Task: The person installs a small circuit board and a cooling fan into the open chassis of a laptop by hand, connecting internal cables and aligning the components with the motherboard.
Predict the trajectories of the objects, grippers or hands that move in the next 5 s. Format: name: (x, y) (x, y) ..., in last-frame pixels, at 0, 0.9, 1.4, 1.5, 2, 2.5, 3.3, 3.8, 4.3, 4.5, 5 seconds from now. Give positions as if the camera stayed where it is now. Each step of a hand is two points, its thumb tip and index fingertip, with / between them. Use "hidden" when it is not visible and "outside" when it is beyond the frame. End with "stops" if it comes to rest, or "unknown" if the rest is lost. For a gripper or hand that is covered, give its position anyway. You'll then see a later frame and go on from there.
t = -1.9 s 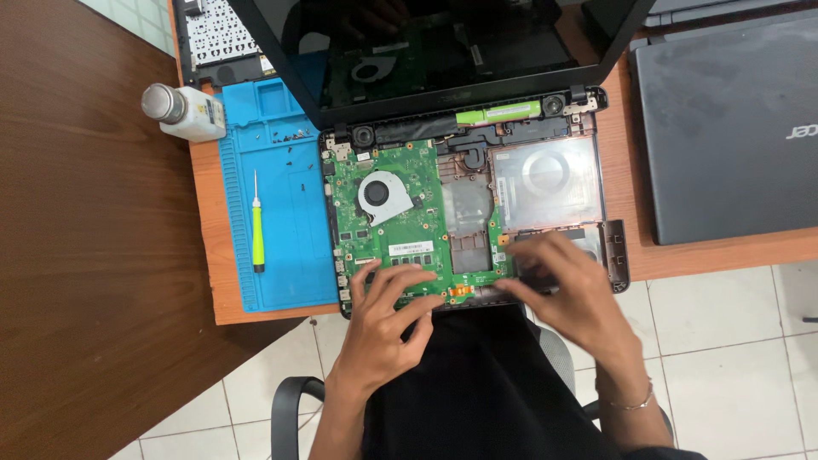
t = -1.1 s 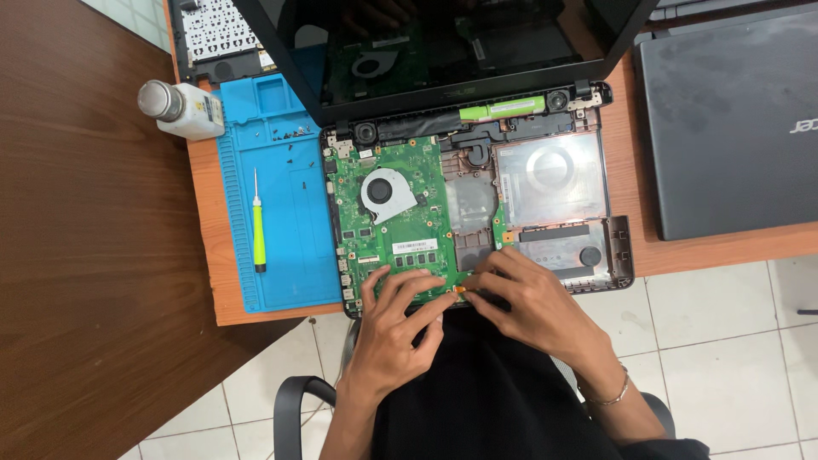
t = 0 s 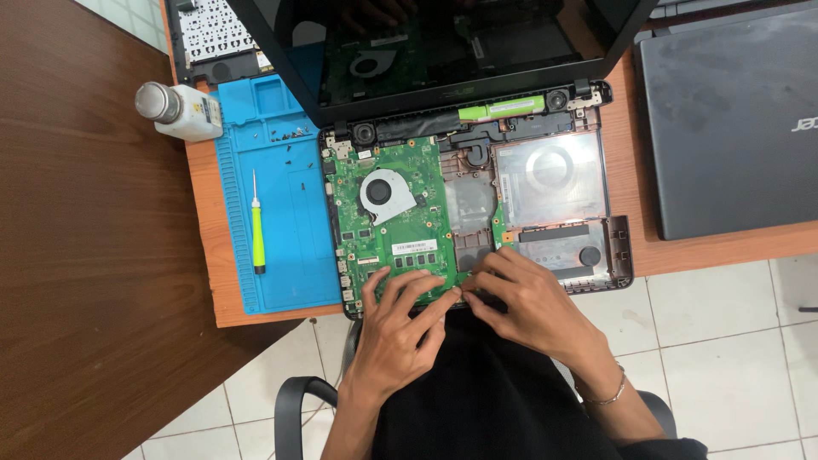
left hand: (440, 319)/(455, 295) (433, 319)/(453, 297) (433, 321)/(455, 294) (432, 321)/(455, 295) (428, 320)/(453, 298) (435, 316)/(455, 294) (424, 314)/(444, 291) (432, 318)/(455, 295) (434, 322)/(460, 294) (427, 323)/(452, 298) (427, 320)/(451, 299)

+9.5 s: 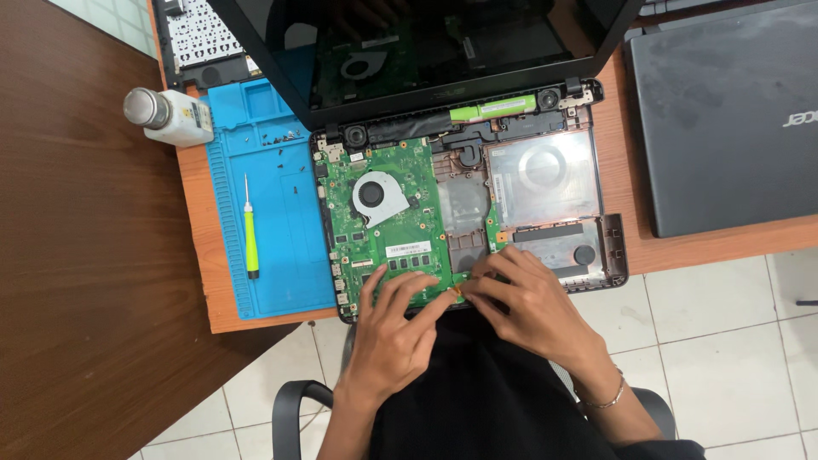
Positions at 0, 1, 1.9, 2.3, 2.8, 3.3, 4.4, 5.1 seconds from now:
small L-shaped green circuit board: (495, 240) (495, 240) (495, 240) (495, 240) (495, 240) (495, 240) (500, 271) (502, 273)
right hand: (472, 303)/(469, 292) (470, 305)/(465, 294) (477, 308)/(468, 293) (478, 313)/(466, 297) (474, 310)/(461, 293) (524, 278)/(516, 258) (512, 289)/(519, 257) (509, 289)/(513, 242)

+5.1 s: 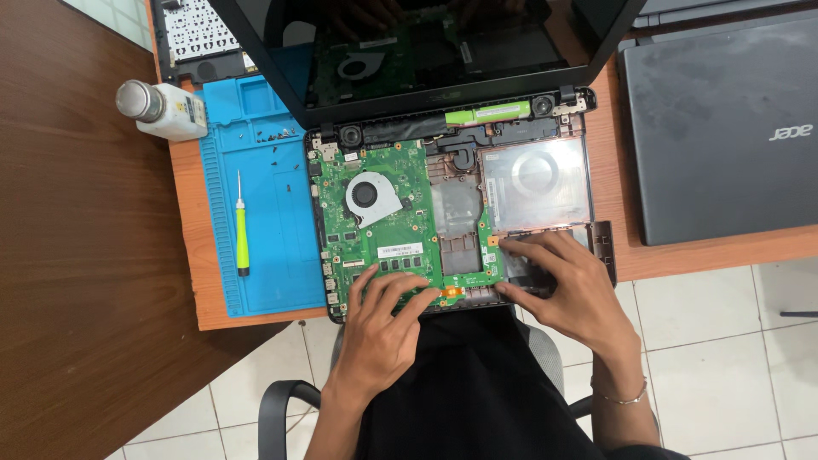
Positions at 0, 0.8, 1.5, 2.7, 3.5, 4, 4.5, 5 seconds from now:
left hand: (412, 321)/(434, 291) (412, 319)/(434, 291) (417, 327)/(449, 290) (415, 319)/(444, 285) (416, 321)/(447, 288) (439, 308)/(457, 276) (441, 305)/(459, 280) (393, 245)/(387, 214)
right hand: (500, 288)/(505, 241) (491, 289)/(506, 243) (486, 290)/(504, 242) (484, 288)/(506, 241) (496, 279)/(501, 243) (493, 274)/(495, 243) (483, 251)/(482, 218) (488, 248)/(489, 220)

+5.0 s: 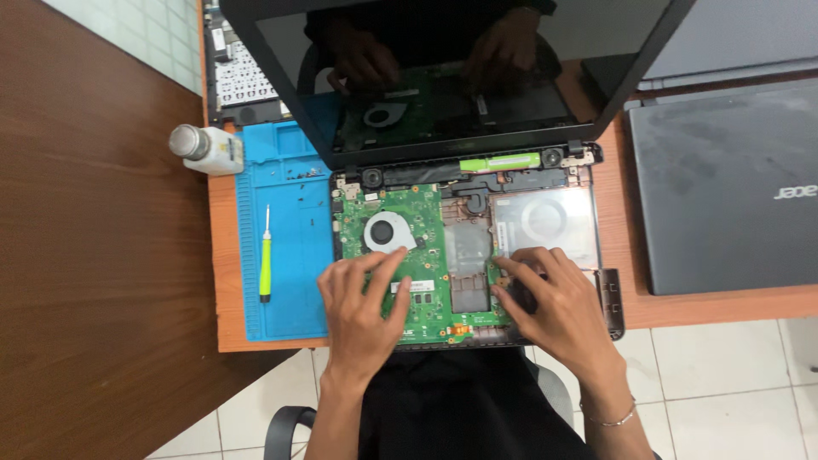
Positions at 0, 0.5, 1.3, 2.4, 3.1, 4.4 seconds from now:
silver cooling fan: (389, 235) (390, 234) (440, 249) (462, 246) (464, 249) (461, 256)
left hand: (406, 281)/(402, 251) (401, 261)/(379, 209) (446, 277)/(441, 238) (446, 271)/(461, 251) (437, 265)/(458, 246) (433, 269)/(437, 248)
right hand: (496, 288)/(497, 261) (490, 270)/(490, 243) (478, 266)/(471, 231) (485, 268)/(486, 251) (477, 277)/(476, 221) (476, 278)/(483, 237)

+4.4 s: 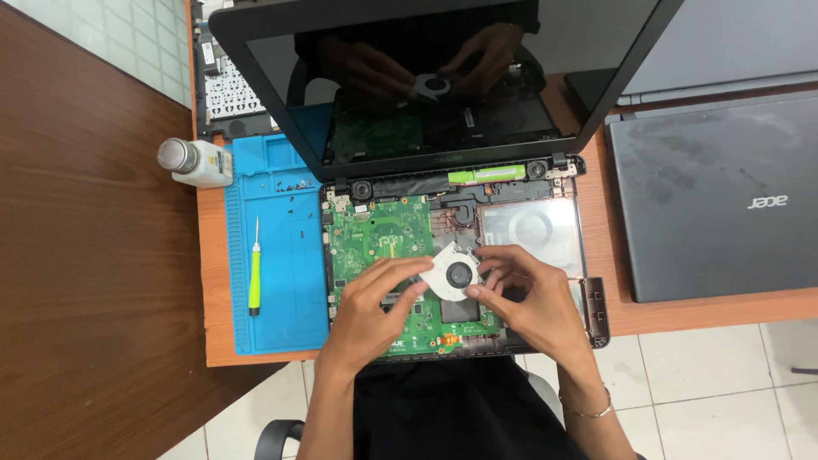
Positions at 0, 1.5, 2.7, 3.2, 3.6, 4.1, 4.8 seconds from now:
silver cooling fan: (452, 272) (453, 255) (456, 260) (455, 263) (463, 267) (456, 260) (457, 258)
left hand: (426, 286)/(429, 265) (451, 302)/(448, 288) (432, 246)/(435, 212) (442, 291)/(456, 229) (437, 271)/(442, 256) (425, 253)/(430, 244) (424, 287)/(420, 281)
right hand: (468, 294)/(474, 254) (473, 277)/(472, 233) (481, 277)/(469, 235) (476, 290)/(472, 246) (485, 278)/(476, 247) (458, 292)/(466, 231) (463, 290)/(469, 234)

